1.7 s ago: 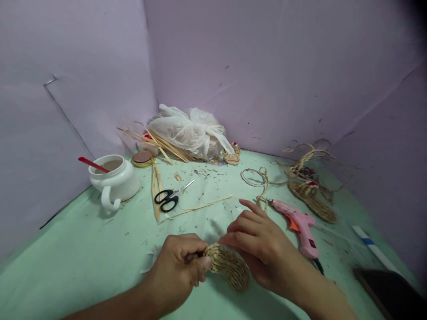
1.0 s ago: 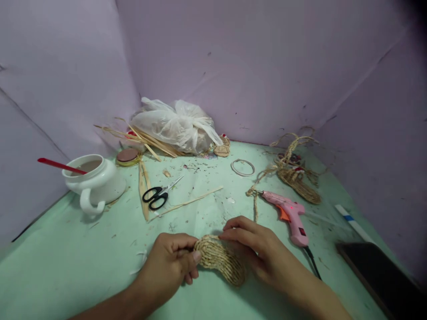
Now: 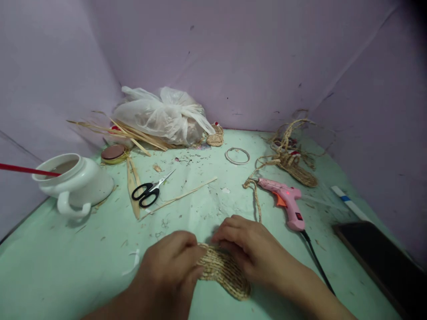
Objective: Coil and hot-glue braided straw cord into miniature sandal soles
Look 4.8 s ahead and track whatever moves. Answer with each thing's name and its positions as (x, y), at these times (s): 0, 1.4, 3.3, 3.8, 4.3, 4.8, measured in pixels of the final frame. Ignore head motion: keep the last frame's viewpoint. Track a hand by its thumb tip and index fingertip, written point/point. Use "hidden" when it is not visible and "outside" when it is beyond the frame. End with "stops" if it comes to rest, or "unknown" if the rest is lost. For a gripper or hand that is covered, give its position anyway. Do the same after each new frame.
braided straw cord: (258, 204) (265, 207) (269, 211) (267, 212) stops
left hand: (196, 261)/(207, 255) (205, 264)/(214, 263) (200, 264)/(214, 253) (197, 263)/(216, 254) (209, 268)/(218, 263) (214, 269)/(221, 269)
right hand: (227, 245)/(211, 249) (243, 243)/(238, 251) (242, 264)/(227, 261) (243, 264)/(231, 265) (236, 288)/(230, 263) (236, 281)/(235, 264)

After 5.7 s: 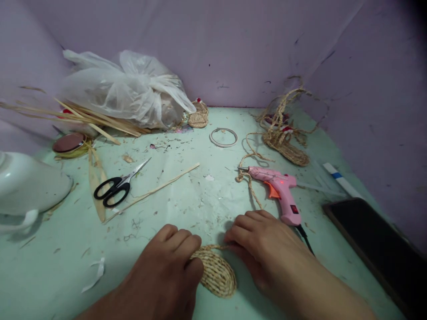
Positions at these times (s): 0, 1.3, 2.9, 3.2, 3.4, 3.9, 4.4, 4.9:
coiled straw sandal sole: (211, 270) (191, 255) (34, 213) (118, 234) (131, 231) (172, 252) (191, 270) (189, 267)
braided straw cord: (255, 197) (242, 207) hidden hidden (273, 4) (219, 171) (230, 175) (244, 188)
pink hot glue gun: (279, 187) (278, 184) (277, 176) stops
left hand: (199, 266)/(196, 281) (169, 266)/(177, 270) (5, 217)/(66, 184) (95, 238)/(118, 225) (111, 238)/(130, 228) (152, 265)/(157, 251) (165, 280)/(182, 272) (162, 277)/(184, 257)
right hand: (235, 245)/(227, 253) (278, 201)/(289, 202) unknown

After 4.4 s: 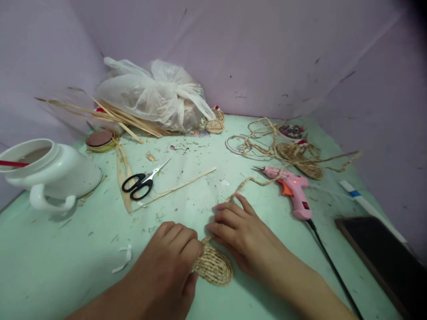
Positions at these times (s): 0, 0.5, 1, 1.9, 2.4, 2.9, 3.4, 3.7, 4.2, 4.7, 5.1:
coiled straw sandal sole: (210, 264) (209, 262) (209, 265) (205, 261) (193, 262) (198, 253) (204, 250) (205, 251) (208, 251) (206, 249) (207, 259)
braided straw cord: (249, 180) (262, 195) (260, 193) (265, 200) (262, 205) (264, 207) (265, 209) (266, 210) (270, 205) stops
left hand: (187, 270)/(201, 265) (184, 268)/(204, 252) (185, 268)/(204, 251) (190, 273)/(200, 263) (183, 262)/(195, 259) (184, 270)/(204, 249) (188, 271)/(205, 254) (193, 272)/(201, 276) (201, 266)/(202, 274) (196, 267)/(204, 272) (188, 267)/(208, 248)
right hand: (223, 233)/(207, 235) (221, 240)/(214, 244) (216, 244)/(214, 249) (211, 271)/(208, 257) (204, 265)/(200, 268) unknown

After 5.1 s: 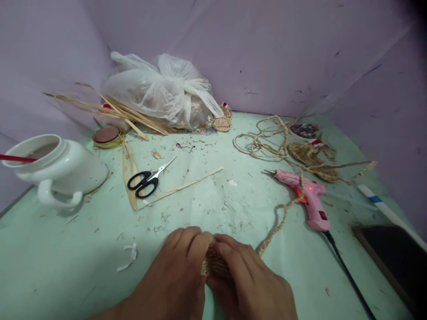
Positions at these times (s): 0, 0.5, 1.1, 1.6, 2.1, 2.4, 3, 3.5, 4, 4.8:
coiled straw sandal sole: (213, 262) (216, 268) (218, 259) (216, 253) (217, 255) (216, 256) (204, 284) (204, 290) (215, 274) (223, 311)
braided straw cord: (284, 212) (283, 213) (293, 220) (285, 216) (283, 218) (283, 220) (292, 232) (287, 220) (274, 226) (280, 216)
left hand: (193, 270)/(214, 252) (199, 274)/(218, 253) (197, 276)/(211, 277) (195, 286)/(210, 290) (195, 284)/(208, 287) (203, 276)/(208, 286) (192, 254)/(191, 244) (181, 250)/(185, 241) (201, 281)/(207, 258) (203, 303)/(215, 276)
right hand: (220, 266)/(213, 249) (223, 269)/(213, 250) (223, 285)/(207, 264) (210, 279)/(208, 281) (212, 278)/(206, 282) (214, 281)/(207, 284) (218, 296)/(218, 275) (328, 228)/(314, 222) (290, 232)/(278, 219) (289, 243)/(279, 236)

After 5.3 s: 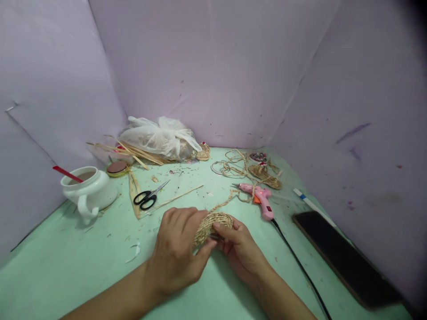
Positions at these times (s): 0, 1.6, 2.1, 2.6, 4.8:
coiled straw sandal sole: (212, 226) (182, 231) (161, 212) (138, 192) (195, 218)
pink hot glue gun: (260, 196) (260, 196) (266, 183) (263, 199) (258, 196)
left hand: (205, 234)/(202, 212) (188, 237)/(189, 236) unknown
right hand: (213, 222)/(210, 218) (268, 201)/(278, 209) (255, 191)/(257, 196) (245, 179)/(246, 176) (260, 204)/(265, 196)

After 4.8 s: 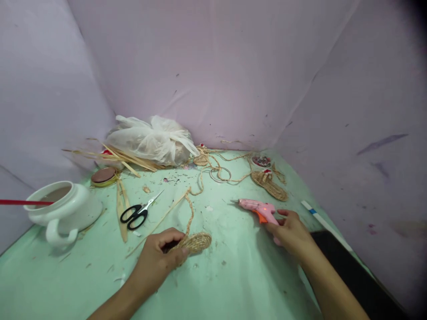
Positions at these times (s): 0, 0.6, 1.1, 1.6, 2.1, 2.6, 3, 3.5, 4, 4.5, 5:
pink hot glue gun: (263, 212) (245, 235) (239, 240) (234, 242) (232, 242) (236, 241) (238, 241) (243, 239) stops
right hand: (266, 221)/(270, 211) (244, 257)/(235, 250) (245, 255)/(234, 262) (239, 258)/(233, 268) (237, 258)/(232, 271) (240, 256)/(240, 273) (243, 256)/(240, 271) (248, 250)/(236, 257) (249, 252)/(238, 260) (248, 251)/(241, 264) (249, 250)/(242, 263)

